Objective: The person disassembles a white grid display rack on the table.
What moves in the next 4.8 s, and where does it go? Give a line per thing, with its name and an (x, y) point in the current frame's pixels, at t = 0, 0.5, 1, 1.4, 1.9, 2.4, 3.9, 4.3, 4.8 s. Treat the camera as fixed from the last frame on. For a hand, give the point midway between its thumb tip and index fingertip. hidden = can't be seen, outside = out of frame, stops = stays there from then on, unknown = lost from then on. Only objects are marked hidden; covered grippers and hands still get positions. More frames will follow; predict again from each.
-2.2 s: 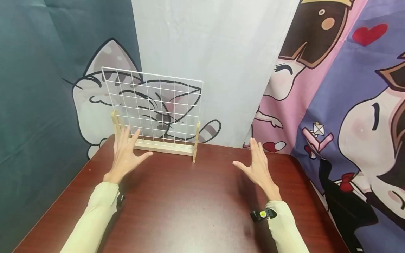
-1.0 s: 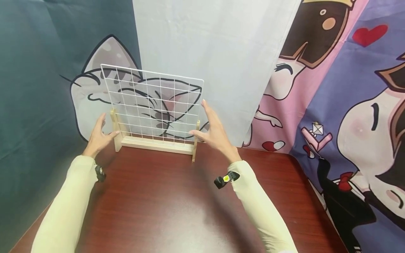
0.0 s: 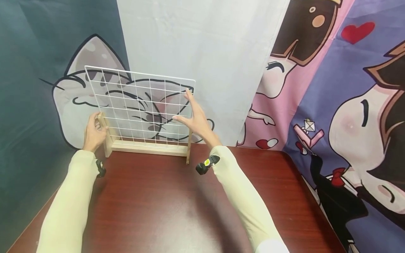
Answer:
right hand: (179, 102) (186, 92) (186, 91) (186, 91) (186, 91) stops

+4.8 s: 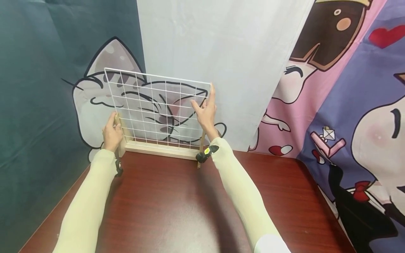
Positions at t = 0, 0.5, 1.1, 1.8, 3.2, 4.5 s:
white wire grid panel: (160, 114) (160, 114) (161, 108) (162, 102) (159, 94) (162, 74)
right hand: (200, 91) (200, 90) (204, 84) (206, 78) (203, 69) (215, 43)

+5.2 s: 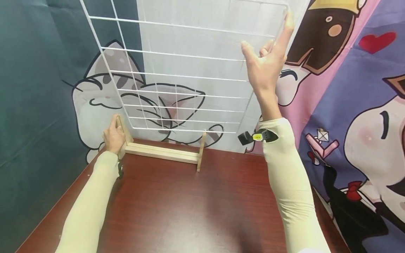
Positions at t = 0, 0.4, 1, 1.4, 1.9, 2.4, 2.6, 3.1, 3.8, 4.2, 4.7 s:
white wire grid panel: (184, 72) (205, 87) (221, 104) (237, 114) (249, 127) (260, 144) (263, 149) (264, 162) (255, 171) (253, 178) (251, 181)
right hand: (265, 24) (288, 39) (298, 58) (304, 74) (310, 86) (315, 103) (314, 109) (305, 123) (291, 137) (285, 148) (282, 156)

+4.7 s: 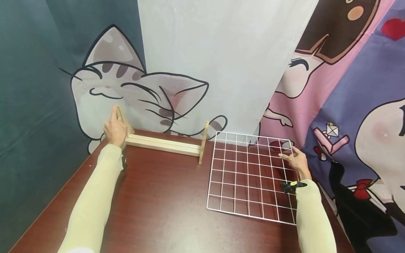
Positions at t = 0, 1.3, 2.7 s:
white wire grid panel: (254, 174) (250, 182) (249, 181)
right hand: (287, 151) (282, 164) (282, 163)

